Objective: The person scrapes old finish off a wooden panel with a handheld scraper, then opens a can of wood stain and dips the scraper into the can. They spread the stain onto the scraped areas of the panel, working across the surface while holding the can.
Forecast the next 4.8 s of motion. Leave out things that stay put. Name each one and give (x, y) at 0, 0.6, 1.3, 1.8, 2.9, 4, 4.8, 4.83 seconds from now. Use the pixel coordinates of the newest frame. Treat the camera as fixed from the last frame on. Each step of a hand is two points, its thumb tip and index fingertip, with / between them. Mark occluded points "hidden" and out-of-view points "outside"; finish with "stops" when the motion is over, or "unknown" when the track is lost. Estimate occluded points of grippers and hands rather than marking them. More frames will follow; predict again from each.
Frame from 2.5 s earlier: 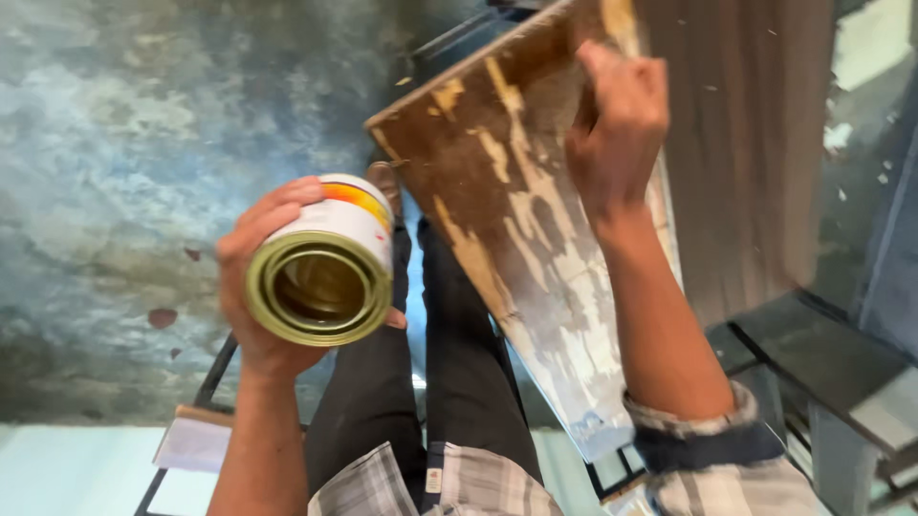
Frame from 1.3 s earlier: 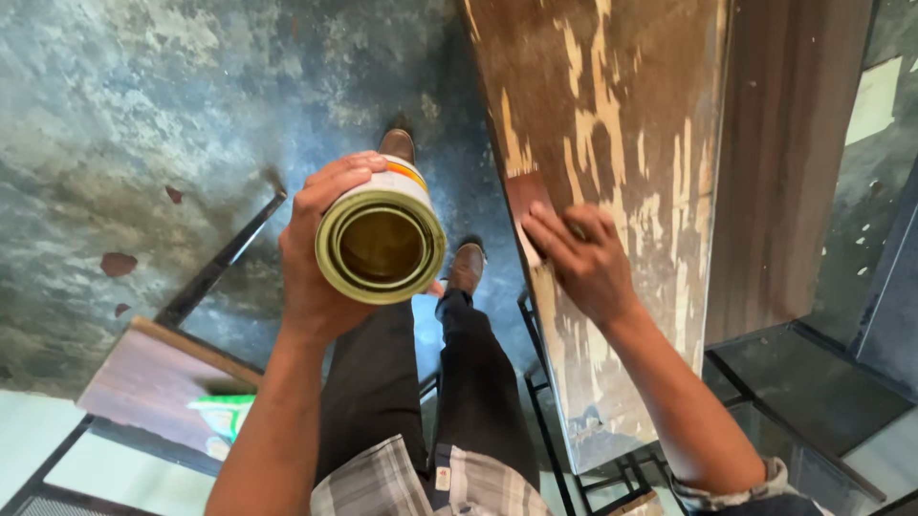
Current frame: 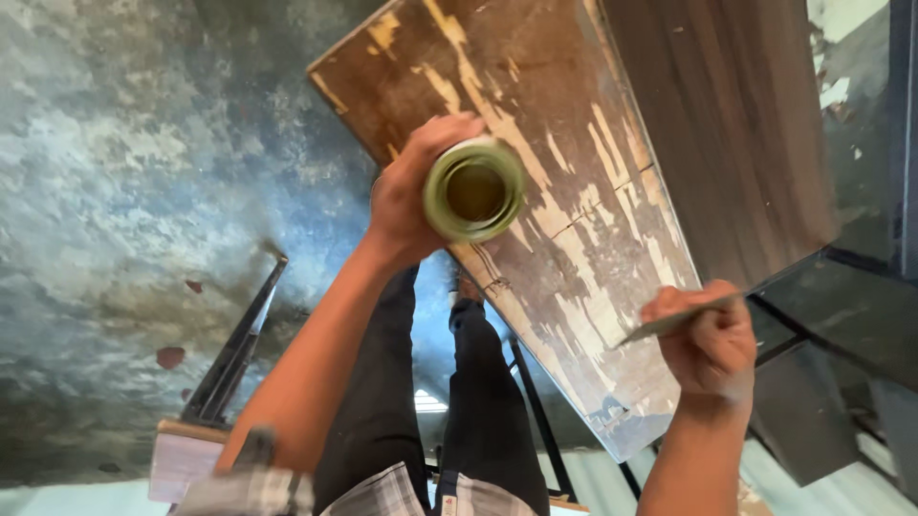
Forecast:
open metal can with white label: (472, 188) (530, 145) (514, 135) stops
flat dark scraper: (677, 318) (603, 172) (687, 228) (580, 203) (332, 94) (425, 224) (448, 144) (434, 146)
left hand: (502, 227)/(472, 132) (533, 199)/(520, 80) (381, 219)/(381, 168) (279, 350)/(276, 356) (245, 360)/(225, 368) (256, 352)/(222, 363) stops
right hand: (695, 314)/(692, 298) (611, 184)/(618, 184) (685, 246)/(707, 242) (599, 228)/(603, 208) (368, 94)/(329, 95) (447, 204)/(402, 200) (478, 143)/(460, 142) (464, 155)/(442, 154)

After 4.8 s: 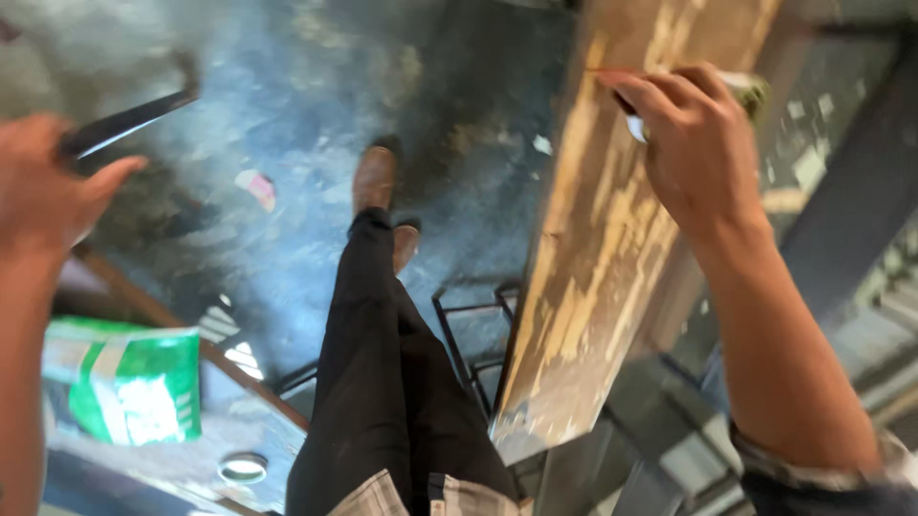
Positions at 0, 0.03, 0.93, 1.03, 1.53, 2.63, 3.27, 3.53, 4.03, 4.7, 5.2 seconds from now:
flat dark scraper: (615, 86) (619, 75) (730, 121) (742, 126) (807, 153) (903, 206) (778, 184) (637, 137) (618, 158) (567, 277) (554, 285)
left hand: (150, 160)/(78, 143) (146, 161)/(77, 145) (140, 166)/(71, 150) (142, 169)/(78, 150) (145, 159)/(69, 137) (136, 160)/(63, 137) (145, 155)/(66, 143) (138, 159)/(68, 142) (136, 162)/(68, 146) (149, 159)/(73, 138) (147, 158)/(70, 119)

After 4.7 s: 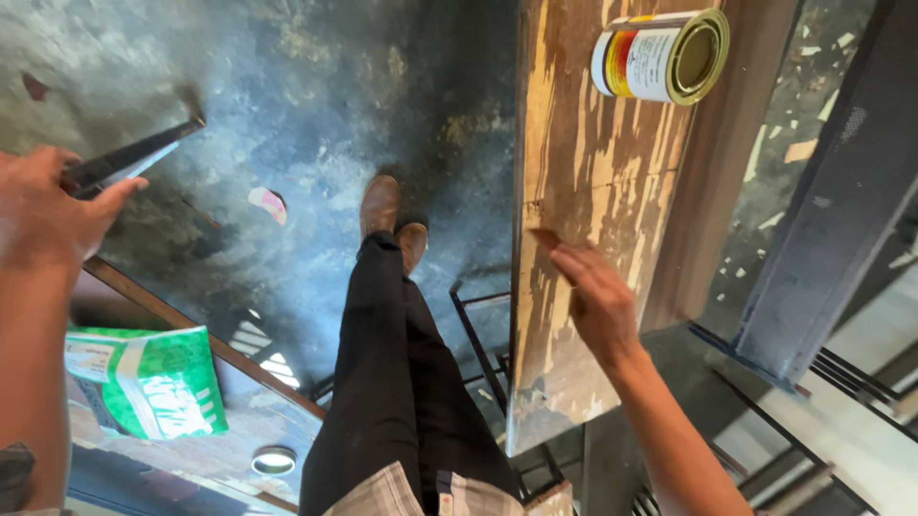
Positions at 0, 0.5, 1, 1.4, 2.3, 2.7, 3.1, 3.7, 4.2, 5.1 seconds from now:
open metal can with white label: (660, 57) (660, 57) (660, 57) (660, 57) (660, 57) (650, 82) (664, 72) (676, 89) (625, 262) (621, 290)
flat dark scraper: (548, 244) (541, 255) (535, 274) (538, 171) (754, 96) (735, 95) (743, 73) (770, 118) (682, 320) (658, 318)
right hand: (575, 254)/(552, 232) (549, 271)/(540, 251) (548, 289)/(532, 269) (555, 193)/(539, 175) (748, 78)/(744, 100) (746, 89)/(749, 102) (757, 94)/(759, 73) (781, 132)/(788, 120) (689, 331)/(695, 325) (662, 321)/(666, 313)

